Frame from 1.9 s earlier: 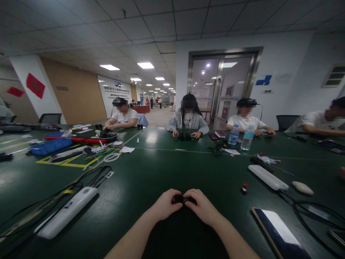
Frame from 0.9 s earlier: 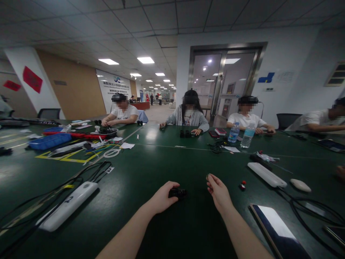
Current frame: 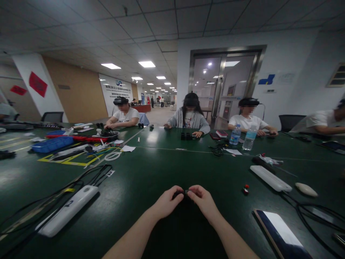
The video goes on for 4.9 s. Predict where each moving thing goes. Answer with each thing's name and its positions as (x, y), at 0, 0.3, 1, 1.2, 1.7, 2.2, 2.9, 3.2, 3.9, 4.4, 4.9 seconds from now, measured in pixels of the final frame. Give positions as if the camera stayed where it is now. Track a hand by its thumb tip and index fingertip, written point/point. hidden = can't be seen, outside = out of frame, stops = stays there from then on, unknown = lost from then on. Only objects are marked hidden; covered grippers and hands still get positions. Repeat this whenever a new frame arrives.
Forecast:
small black plastic assembly: (180, 195) (179, 196) (171, 195) (146, 191) (121, 189) (124, 190) (125, 190) (125, 190) (124, 190) (124, 191) (121, 191)
small silver metal piece: (187, 192) (185, 192) (173, 192) (147, 186) (120, 185) (122, 189) (122, 188) (123, 189) hidden hidden hidden
left hand: (183, 196)/(185, 193) (184, 195)/(186, 194) (170, 195)/(173, 192) (145, 189)/(146, 187) (121, 187)/(119, 187) (121, 192)/(121, 191) (121, 192)/(122, 192) (121, 194)/(121, 192) (120, 194)/(122, 189) (121, 192)/(124, 187) (120, 194)/(121, 187)
right hand: (189, 192)/(188, 190) (188, 194)/(185, 190) (197, 186)/(192, 186) stops

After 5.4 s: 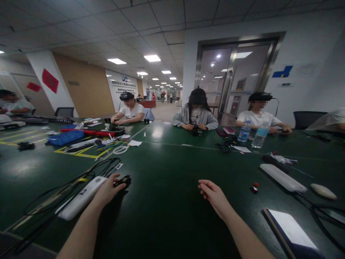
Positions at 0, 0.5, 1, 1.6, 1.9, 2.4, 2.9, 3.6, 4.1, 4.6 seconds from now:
small black plastic assembly: (123, 181) (124, 180) (179, 186) (190, 195) stops
small silver metal piece: hidden hidden (181, 187) hidden hidden hidden (215, 177) stops
left hand: (125, 183)/(121, 176) (125, 182)/(122, 181) (179, 193)/(179, 185) (192, 203)/(193, 191) (190, 202)/(191, 188) (189, 200)/(190, 190) (189, 199)/(190, 189) (190, 200)/(192, 189) (190, 200)/(193, 191) (189, 199)/(193, 187)
right hand: (203, 184)/(199, 182) (203, 184)/(199, 182) (203, 185)/(199, 182) (195, 202)/(192, 194) (196, 201)/(192, 195) (198, 193)/(195, 188) (218, 176)/(216, 176) stops

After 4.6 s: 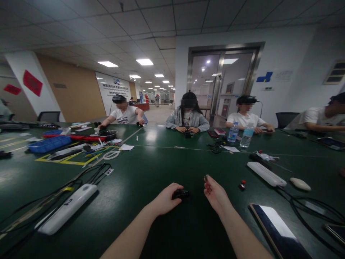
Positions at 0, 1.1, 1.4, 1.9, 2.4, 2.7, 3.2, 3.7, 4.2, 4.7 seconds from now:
small black plastic assembly: (181, 194) (180, 194) (182, 194) (152, 186) (122, 187) stops
small silver metal piece: (206, 178) (183, 191) (185, 192) hidden hidden hidden hidden hidden hidden hidden
left hand: (180, 200)/(184, 188) (183, 196)/(185, 192) (184, 197)/(184, 194) (149, 190)/(151, 186) (120, 189)/(122, 185) stops
right hand: (208, 177)/(207, 176) (185, 195)/(184, 191) (191, 184)/(188, 185) (196, 182)/(191, 183) (194, 183)/(191, 183) stops

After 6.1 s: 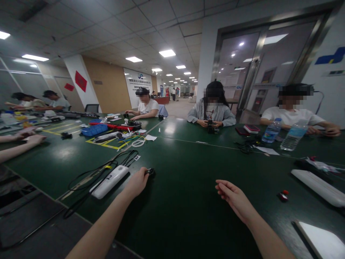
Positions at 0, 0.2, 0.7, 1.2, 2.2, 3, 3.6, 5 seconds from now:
small black plastic assembly: (151, 172) (152, 172) (152, 173) (150, 173) (143, 172) (203, 190) (205, 192) (202, 191)
small silver metal piece: hidden hidden hidden hidden hidden (206, 191) (207, 194) (220, 180)
left hand: (149, 175)/(149, 173) (150, 175)/(149, 173) (151, 176)/(150, 176) (149, 178)/(151, 172) (145, 173)/(141, 169) (205, 198)/(207, 187) (205, 199)/(207, 188) (202, 199)/(205, 184)
right hand: (221, 184)/(217, 182) (221, 184)/(217, 181) (221, 183)/(217, 182) (221, 183)/(217, 182) (222, 184)/(217, 182) (224, 183)/(220, 179) (210, 199)/(206, 192) (222, 182)/(220, 180)

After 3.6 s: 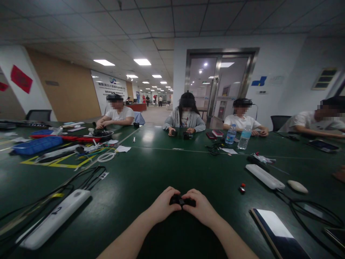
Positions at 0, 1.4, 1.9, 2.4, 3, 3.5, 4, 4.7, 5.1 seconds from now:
small black plastic assembly: (181, 201) (177, 200) (178, 201) (178, 200) (178, 198) (175, 200) (116, 191) (114, 190) (114, 189)
small silver metal piece: (182, 202) (193, 186) (196, 184) (186, 192) (182, 196) (177, 199) hidden hidden hidden
left hand: (180, 208)/(182, 196) (177, 209)/(180, 192) (177, 210)/(180, 192) (177, 208)/(182, 194) (180, 199)/(182, 197) (173, 204)/(176, 200) (113, 193)/(114, 190) (112, 190)/(112, 189) (111, 191)/(112, 188)
right hand: (185, 207)/(182, 200) (195, 187)/(193, 186) (199, 184)/(197, 182) (188, 194)/(186, 191) (185, 200)/(181, 193) (193, 190)/(190, 186) stops

